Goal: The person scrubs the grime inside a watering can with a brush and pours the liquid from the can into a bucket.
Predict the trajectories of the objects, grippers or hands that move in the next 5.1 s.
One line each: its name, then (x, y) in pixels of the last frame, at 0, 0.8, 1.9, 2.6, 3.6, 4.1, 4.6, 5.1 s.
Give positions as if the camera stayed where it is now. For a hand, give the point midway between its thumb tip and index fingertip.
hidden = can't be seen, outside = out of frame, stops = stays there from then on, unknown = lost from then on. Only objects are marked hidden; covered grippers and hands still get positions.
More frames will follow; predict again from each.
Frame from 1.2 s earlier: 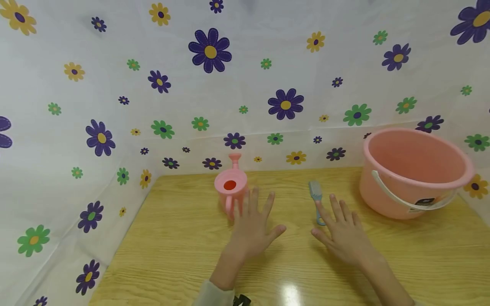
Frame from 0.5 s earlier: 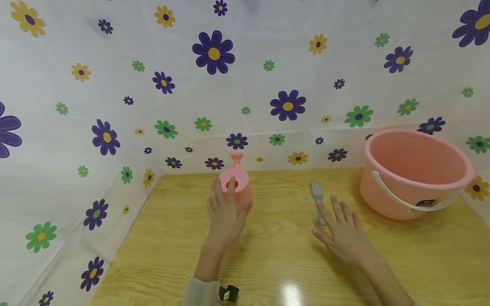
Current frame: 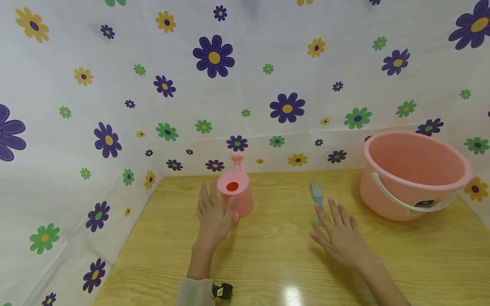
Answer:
left hand: (218, 187) (222, 197) (228, 193) (227, 196) (227, 199) (225, 192) (221, 197) (230, 198)
right hand: (301, 214) (302, 216) (301, 215) (299, 210) (306, 206) (308, 210) (313, 210) (312, 207)

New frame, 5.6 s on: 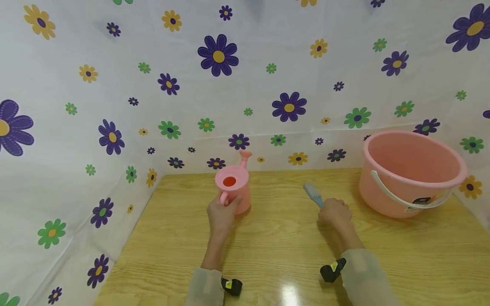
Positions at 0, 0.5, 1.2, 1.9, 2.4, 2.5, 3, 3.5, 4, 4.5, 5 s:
small pink watering can: (234, 188) (229, 185) (231, 184) (236, 187) (232, 186) (232, 186) (234, 187) (237, 188) (237, 189) (243, 190) (251, 191)
blue scrub brush with white bristles: (318, 200) (318, 203) (320, 204) (321, 203) (322, 202) (321, 202) (322, 202) (324, 196) (323, 186) (321, 178) (309, 178)
left hand: (232, 191) (229, 189) (229, 190) (232, 193) (229, 193) (228, 191) (231, 194) (234, 193) (234, 193) (238, 194) (243, 202)
right hand: (314, 210) (315, 210) (313, 213) (313, 210) (315, 211) (315, 209) (316, 210) (317, 203) (316, 193) (315, 185) (307, 186)

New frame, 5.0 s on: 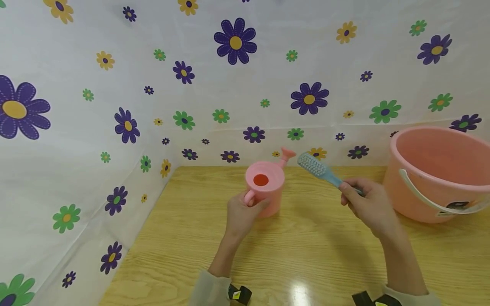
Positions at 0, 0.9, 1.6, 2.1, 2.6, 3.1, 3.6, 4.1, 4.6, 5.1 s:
small pink watering can: (265, 187) (275, 191) (283, 193) (291, 197) (297, 200) (298, 200) stops
blue scrub brush with white bristles: (329, 176) (308, 190) (313, 193) (319, 188) stops
left hand: (257, 197) (268, 199) (272, 200) (279, 204) (284, 206) (285, 207) (286, 208) (286, 210) (284, 216) (284, 216)
right hand: (326, 184) (309, 197) (311, 191) (321, 182) stops

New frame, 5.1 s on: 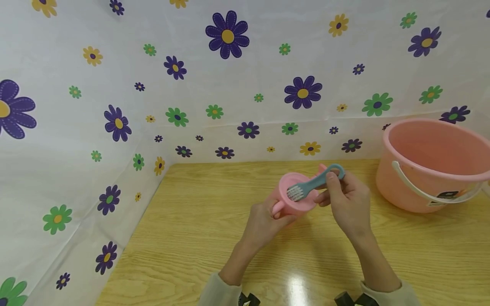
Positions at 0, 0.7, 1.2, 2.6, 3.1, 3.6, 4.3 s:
blue scrub brush with white bristles: (315, 182) (312, 183) (310, 184) (305, 187) (303, 188) stops
right hand: (313, 176) (306, 176) (305, 175) (297, 182) (294, 184) (288, 188) (294, 190)

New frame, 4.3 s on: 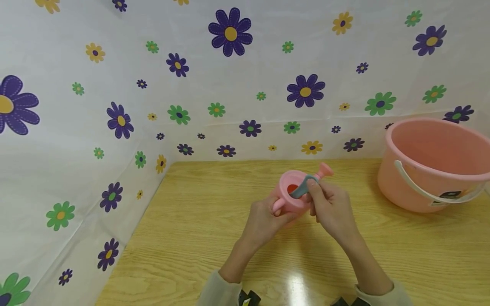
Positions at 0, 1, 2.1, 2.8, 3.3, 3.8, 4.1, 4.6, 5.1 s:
right hand: (296, 188) (303, 185) (293, 194) (306, 189) (310, 186) (299, 190) (297, 192) (299, 192) (311, 187)

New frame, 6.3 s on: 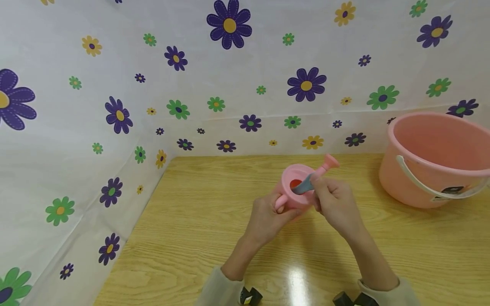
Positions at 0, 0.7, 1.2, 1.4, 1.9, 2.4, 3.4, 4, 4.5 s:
blue scrub brush with white bristles: (306, 184) (302, 187) (309, 183) (311, 183) (312, 182) (316, 180) (314, 183) (299, 189) (299, 187)
right hand: (302, 188) (300, 190) (307, 184) (309, 181) (307, 179) (316, 171) (313, 178) (289, 189) (289, 195)

